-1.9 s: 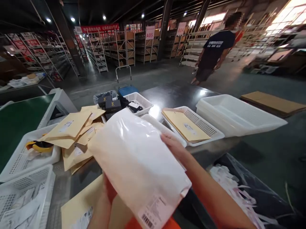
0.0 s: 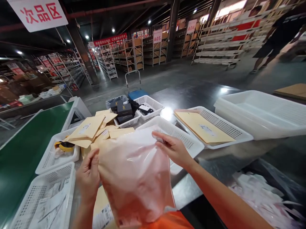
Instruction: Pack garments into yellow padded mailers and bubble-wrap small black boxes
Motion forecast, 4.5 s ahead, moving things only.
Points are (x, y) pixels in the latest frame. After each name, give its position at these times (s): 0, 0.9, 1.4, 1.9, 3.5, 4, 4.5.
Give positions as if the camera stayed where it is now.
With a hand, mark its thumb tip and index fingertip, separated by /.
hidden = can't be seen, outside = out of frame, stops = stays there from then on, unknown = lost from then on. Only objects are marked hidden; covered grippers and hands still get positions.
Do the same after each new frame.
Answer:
yellow padded mailer: (103, 209) (103, 209) (103, 209) (99, 204) (101, 198) (105, 187) (97, 197)
pale garment in plastic bag: (135, 175) (134, 189) (149, 188) (157, 202) (151, 192) hidden hidden
left hand: (96, 155)/(95, 151) (107, 165)/(106, 171) (127, 187)/(131, 194) (133, 209)/(135, 208) (139, 205)/(139, 205) (136, 207)/(139, 199) (111, 207)/(106, 194)
right hand: (156, 143)/(151, 134) (147, 162)/(148, 151) (160, 166)/(164, 169) (139, 177)/(139, 177) (145, 187)/(146, 188) unknown

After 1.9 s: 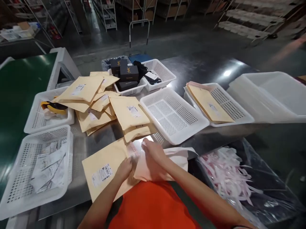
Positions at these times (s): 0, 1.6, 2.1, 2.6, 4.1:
yellow padded mailer: (109, 169) (115, 168) (121, 160) (106, 164) (101, 164)
pale garment in plastic bag: (158, 164) (150, 155) hidden hidden hidden
adhesive backing strip: (133, 151) (133, 151) (133, 151) (133, 151) (169, 158)
left hand: (131, 166)/(133, 165) (139, 164)/(138, 164) (137, 166)/(139, 161) (112, 164)/(107, 154) (121, 164)/(120, 154)
right hand: (142, 144)/(141, 144) (146, 152)/(145, 152) unknown

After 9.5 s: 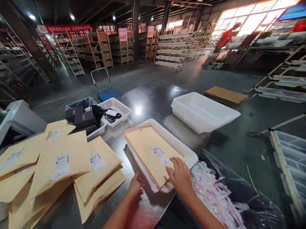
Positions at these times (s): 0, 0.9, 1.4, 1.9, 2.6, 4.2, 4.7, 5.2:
pale garment in plastic bag: hidden (156, 155) (153, 156) (152, 153) (148, 153) outside outside outside
stack of yellow padded mailers: (153, 153) (129, 162) (98, 212) outside outside outside stops
left hand: (142, 184)/(141, 175) (121, 176)/(124, 171) unknown
right hand: (165, 168)/(166, 160) (148, 189)/(135, 175) (133, 167)/(139, 152) (142, 155)/(144, 156) (144, 154)/(147, 153) unknown

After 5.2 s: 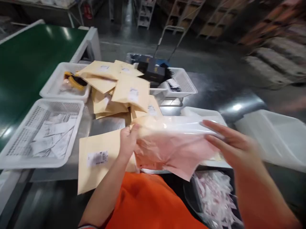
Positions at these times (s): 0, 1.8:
pale garment in plastic bag: (172, 145) (199, 123)
left hand: (141, 122)/(143, 130) (175, 91)/(171, 87)
right hand: (202, 132)/(200, 123) (264, 57)/(272, 70)

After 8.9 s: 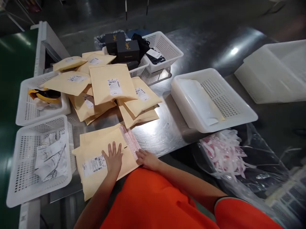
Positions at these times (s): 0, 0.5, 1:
adhesive backing strip: (131, 142) (131, 144) (183, 156)
right hand: (140, 165)/(136, 163) (140, 149)/(140, 151) (150, 145)/(151, 146)

